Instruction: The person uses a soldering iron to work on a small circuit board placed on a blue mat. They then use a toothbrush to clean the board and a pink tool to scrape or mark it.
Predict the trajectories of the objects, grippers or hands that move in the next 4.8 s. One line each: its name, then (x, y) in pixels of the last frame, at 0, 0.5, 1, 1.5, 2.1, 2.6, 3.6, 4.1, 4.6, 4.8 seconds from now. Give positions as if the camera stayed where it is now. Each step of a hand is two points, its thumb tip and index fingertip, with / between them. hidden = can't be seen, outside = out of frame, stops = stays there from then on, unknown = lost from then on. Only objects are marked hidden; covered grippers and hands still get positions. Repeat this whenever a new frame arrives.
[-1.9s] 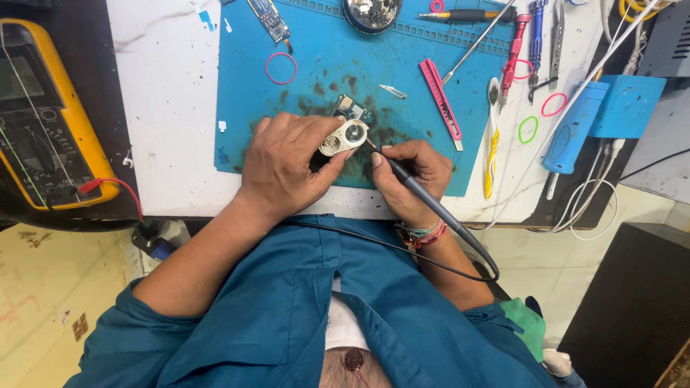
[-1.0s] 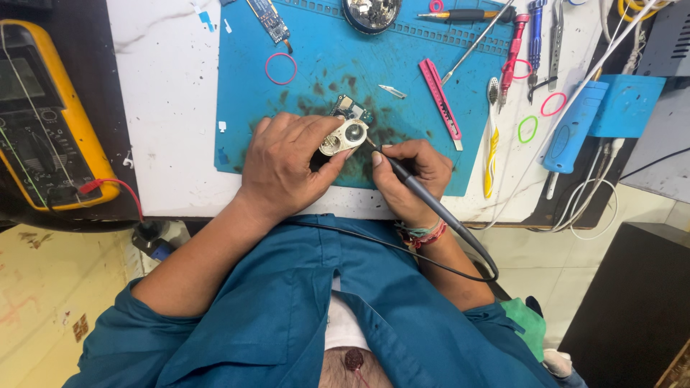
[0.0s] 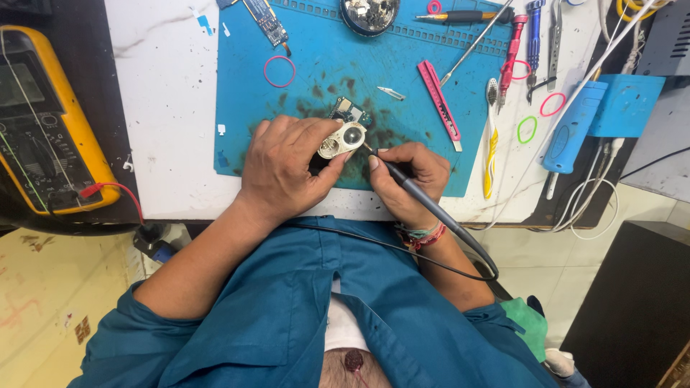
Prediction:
silver magnifying loupe: (341, 141) (263, 74) stops
left hand: (346, 156)/(336, 124) (318, 135)/(301, 103) (346, 163)/(335, 136) stops

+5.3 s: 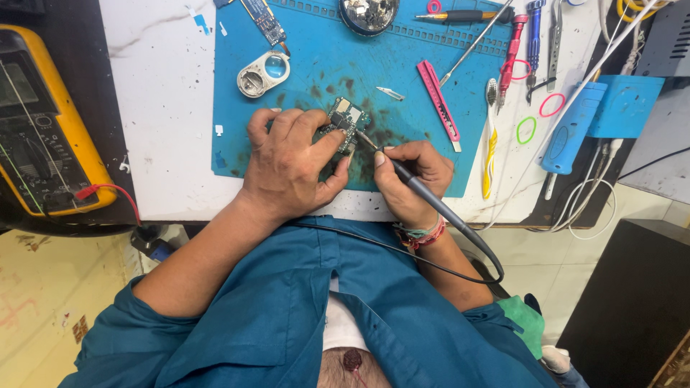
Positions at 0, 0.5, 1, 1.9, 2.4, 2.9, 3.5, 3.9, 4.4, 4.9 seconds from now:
black corded soldering iron: (417, 185) (416, 185) (416, 185) (418, 184) (418, 183) (416, 184) (416, 185) (416, 183) (429, 182) (435, 56)
left hand: (346, 159)/(339, 135) (345, 160)/(339, 136) (346, 160)/(339, 136) (346, 159)/(339, 136) (346, 159)/(340, 135) (346, 159)/(340, 135) (346, 159)/(339, 135) (346, 159)/(339, 135) (349, 160)/(337, 126) (324, 158)/(337, 118)
right hand: (381, 154)/(391, 155) (380, 152)/(392, 153) (381, 153)/(392, 153) (382, 152)/(393, 152) (383, 151)/(392, 152) (382, 151)/(392, 153) (381, 151)/(391, 152) (382, 151)/(392, 152) (392, 148)/(401, 145) (384, 18)/(393, 14)

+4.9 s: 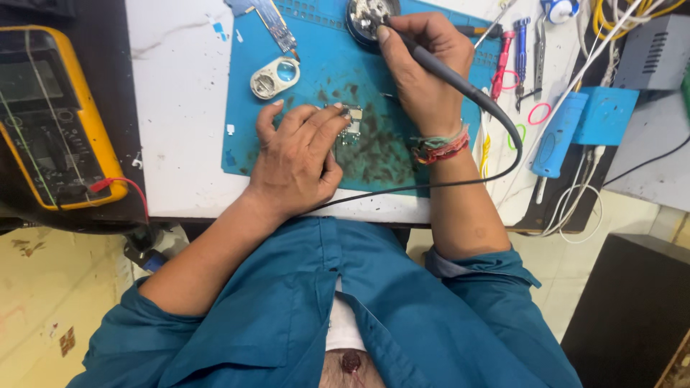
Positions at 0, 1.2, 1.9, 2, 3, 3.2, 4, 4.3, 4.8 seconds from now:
black corded soldering iron: (433, 65) (410, 188) stops
left hand: (330, 157)/(344, 119) (340, 153)/(338, 126) stops
right hand: (388, 31)/(396, 27) (377, 162)/(385, 159) (373, 160)/(382, 156) stops

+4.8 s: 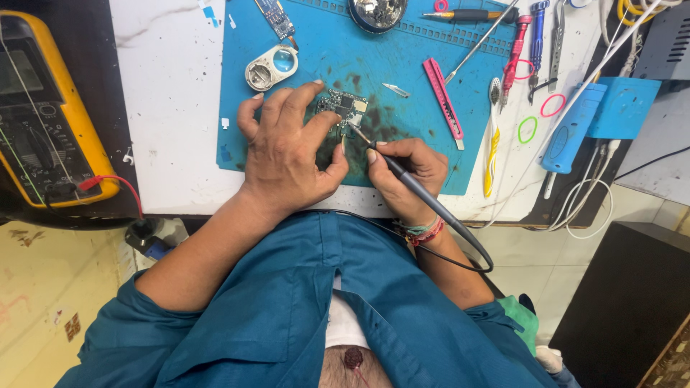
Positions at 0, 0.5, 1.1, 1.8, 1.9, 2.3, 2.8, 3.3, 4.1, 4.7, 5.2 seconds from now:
black corded soldering iron: (409, 182) (420, 178) (422, 179) (413, 178) stops
left hand: (341, 149)/(332, 120) (342, 145)/(332, 115) (335, 165)/(335, 118) (347, 154)/(340, 119) stops
right hand: (372, 152)/(382, 149) (387, 145)/(396, 141) (392, 147)/(401, 142) (378, 147)/(389, 145) stops

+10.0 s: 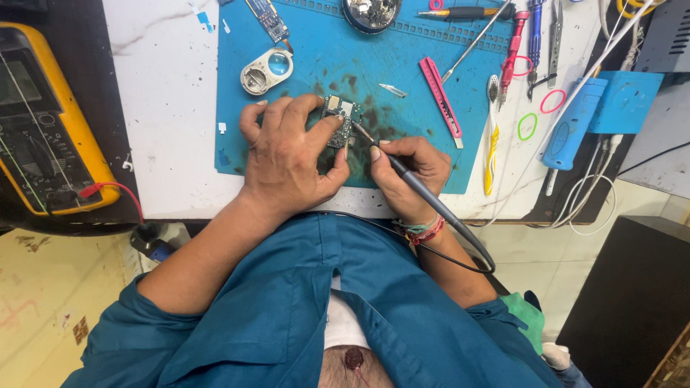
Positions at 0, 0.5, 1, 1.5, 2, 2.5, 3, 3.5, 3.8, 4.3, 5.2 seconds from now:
left hand: (344, 153)/(336, 122) (344, 153)/(336, 122) (344, 152)/(335, 122) (344, 153)/(335, 121) (344, 153)/(335, 122) (344, 153)/(336, 121) (344, 153)/(331, 116) (331, 158)/(336, 103) (341, 154)/(329, 105) stops
right hand: (376, 149)/(385, 148) (376, 148)/(385, 146) (376, 148)/(386, 147) (376, 149)/(385, 148) (376, 150)/(384, 148) (374, 149)/(383, 148) (380, 148)/(391, 146) (385, 146)/(394, 142) (378, 147)/(386, 142) (370, 146)/(378, 139) (368, 143)/(377, 131)

